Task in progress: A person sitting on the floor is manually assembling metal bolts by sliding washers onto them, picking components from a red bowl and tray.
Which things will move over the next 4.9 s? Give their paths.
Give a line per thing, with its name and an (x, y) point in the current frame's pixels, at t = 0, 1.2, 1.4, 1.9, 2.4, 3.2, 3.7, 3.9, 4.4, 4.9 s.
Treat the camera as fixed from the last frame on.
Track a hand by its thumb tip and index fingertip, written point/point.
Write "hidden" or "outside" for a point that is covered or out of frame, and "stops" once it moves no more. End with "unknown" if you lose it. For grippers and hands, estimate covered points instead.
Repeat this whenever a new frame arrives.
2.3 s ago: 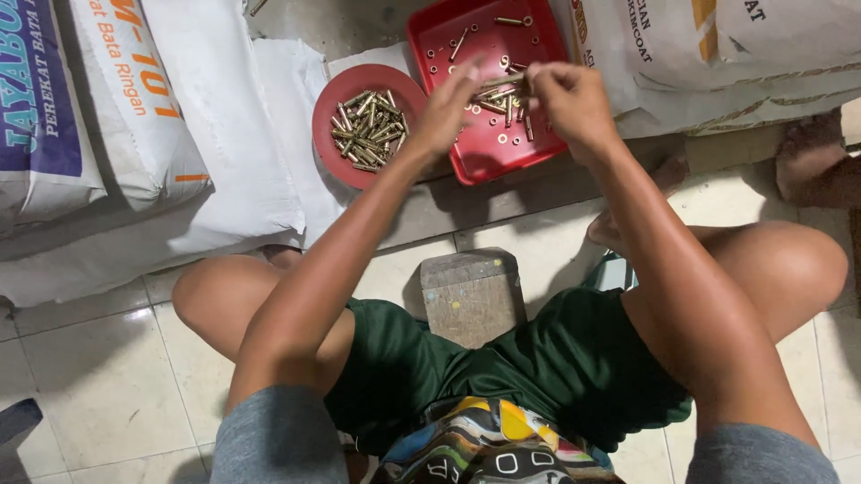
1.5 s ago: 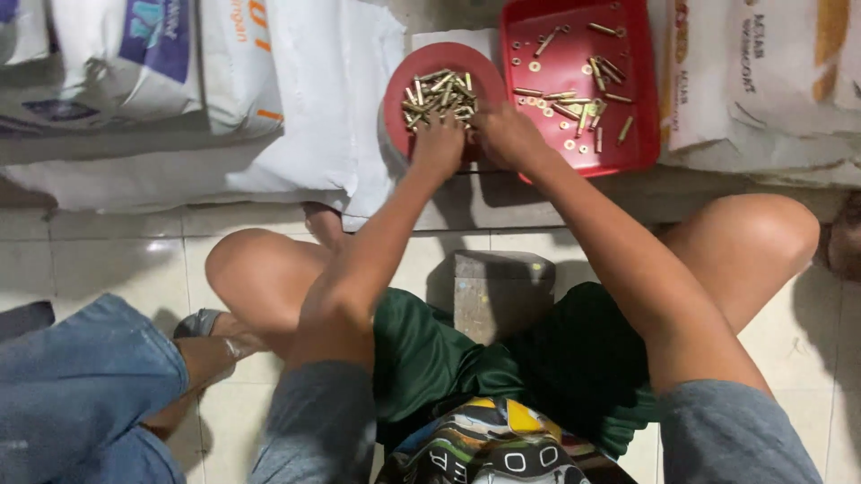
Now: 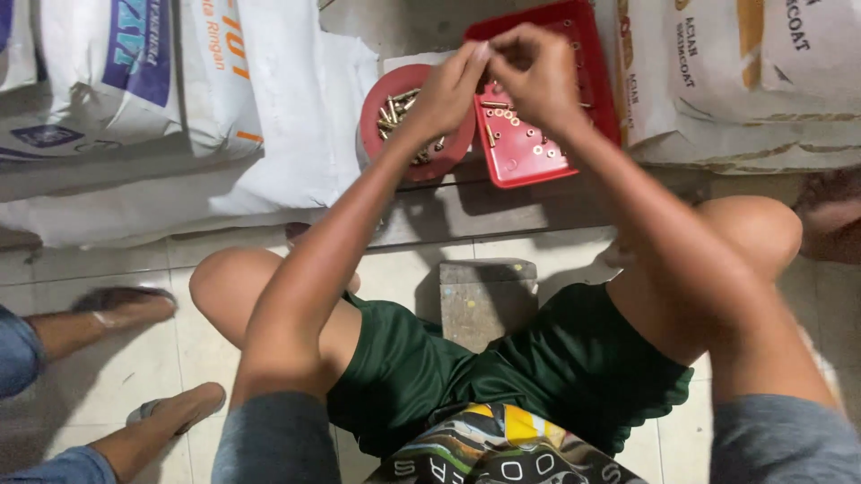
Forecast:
brass-colored anchor bolt: (486, 48) (555, 43) (554, 47) (555, 47) (552, 46) (553, 46) (551, 46) stops
left hand: (482, 54)/(490, 72) (544, 49)/(522, 76) (546, 50)/(523, 78) (540, 56)/(521, 78) (542, 56)/(525, 79) (543, 52)/(532, 77) (540, 54)/(534, 78) (545, 45)/(533, 77) (542, 54)/(537, 81) (536, 40)/(537, 72)
right hand: (491, 59)/(491, 52) (567, 44)/(569, 46) (570, 40)/(565, 35) (570, 57)/(558, 27) (563, 49)/(560, 45) (565, 50)/(562, 35) (568, 43)/(564, 44) (580, 38)/(576, 22) (556, 55)/(557, 48) (565, 45)/(560, 34)

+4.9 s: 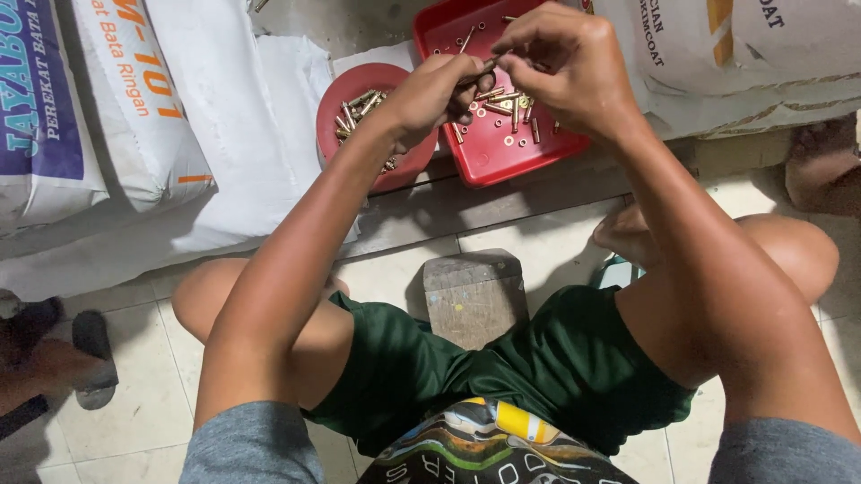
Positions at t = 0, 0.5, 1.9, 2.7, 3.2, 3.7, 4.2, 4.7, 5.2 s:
brass-colored anchor bolt: hidden hidden hidden (386, 56) (460, 53) (473, 71) (475, 88) stops
left hand: (477, 59)/(483, 94) (476, 72)/(484, 98) (376, 151)/(378, 133) (387, 65)/(404, 81) (454, 66)/(458, 49) (464, 83)/(471, 71) (464, 99)/(466, 102) (458, 91)/(459, 116) (462, 89)/(461, 109)
right hand: (509, 64)/(502, 52) (506, 86)/(495, 63) (403, 128)/(399, 120) (401, 72)/(397, 63) (482, 55)/(481, 33) (495, 73)/(499, 69) (492, 93)/(494, 102) (499, 100)/(486, 70) (491, 79)/(493, 89)

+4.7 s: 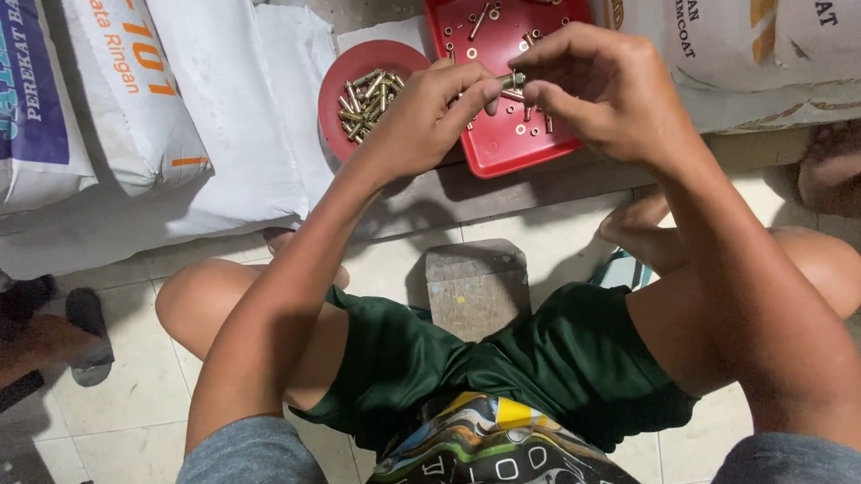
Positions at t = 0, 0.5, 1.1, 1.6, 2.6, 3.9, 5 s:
left hand: (491, 89)/(488, 114) (495, 87)/(490, 107) (496, 89)/(491, 108) (493, 84)/(491, 103) (495, 77)/(494, 106) (491, 76)/(496, 97) (380, 127)/(379, 111)
right hand: (533, 98)/(521, 66) (524, 76)/(525, 86) (522, 74)/(525, 91) (528, 87)/(525, 63) (536, 79)/(529, 53) (520, 85)/(514, 60) (444, 113)/(435, 95)

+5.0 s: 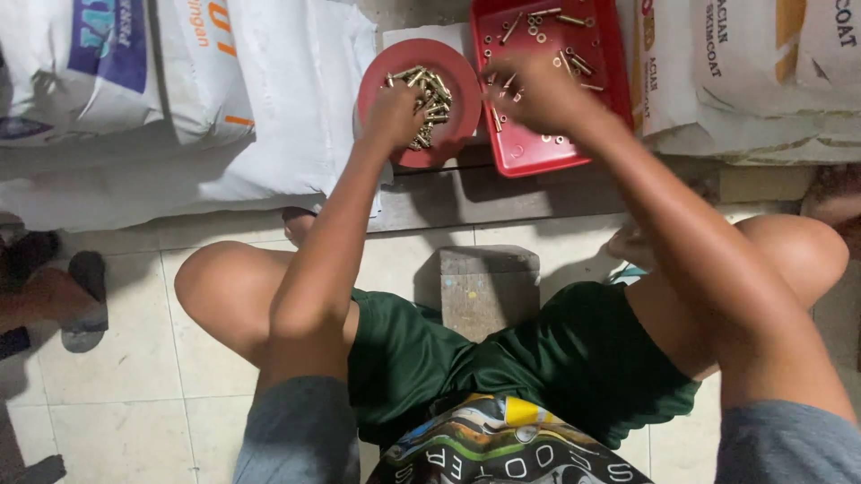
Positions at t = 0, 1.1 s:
left hand: (420, 112)/(419, 98) (414, 128)/(413, 127)
right hand: (494, 95)/(486, 79) (428, 138)/(428, 130)

